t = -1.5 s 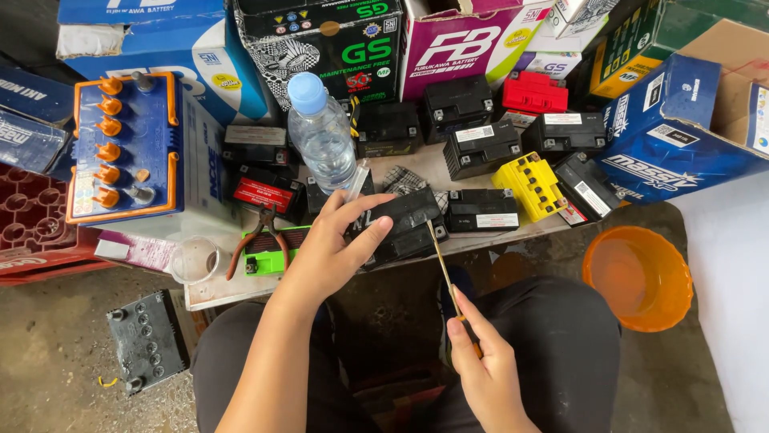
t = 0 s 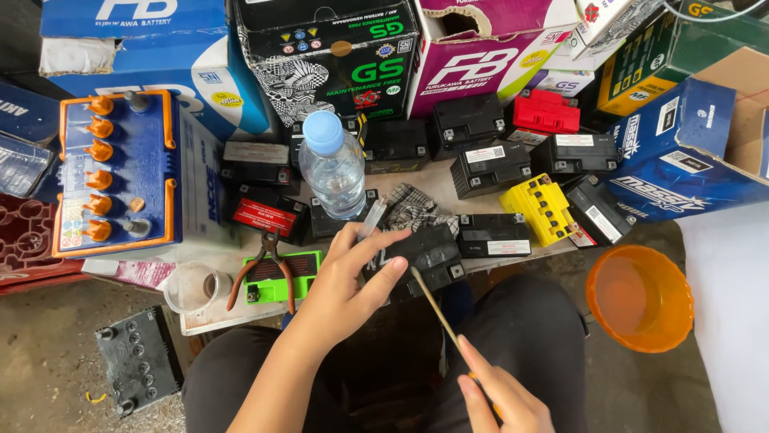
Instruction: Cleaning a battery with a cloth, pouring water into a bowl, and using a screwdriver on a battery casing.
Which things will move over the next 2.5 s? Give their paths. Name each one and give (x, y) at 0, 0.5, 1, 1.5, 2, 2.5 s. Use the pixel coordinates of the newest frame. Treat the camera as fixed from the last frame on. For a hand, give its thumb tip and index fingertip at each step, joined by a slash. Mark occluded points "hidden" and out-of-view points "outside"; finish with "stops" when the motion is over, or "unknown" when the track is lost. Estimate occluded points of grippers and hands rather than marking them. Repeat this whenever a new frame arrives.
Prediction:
screwdriver with orange and black handle: (455, 343) (484, 328) (472, 248) (485, 238) (493, 196) (484, 207)
right hand: (466, 380)/(462, 341) (487, 365)/(488, 326) (454, 294)/(468, 254) (473, 280)/(476, 249) (492, 241)/(485, 216) (490, 247)/(482, 223)

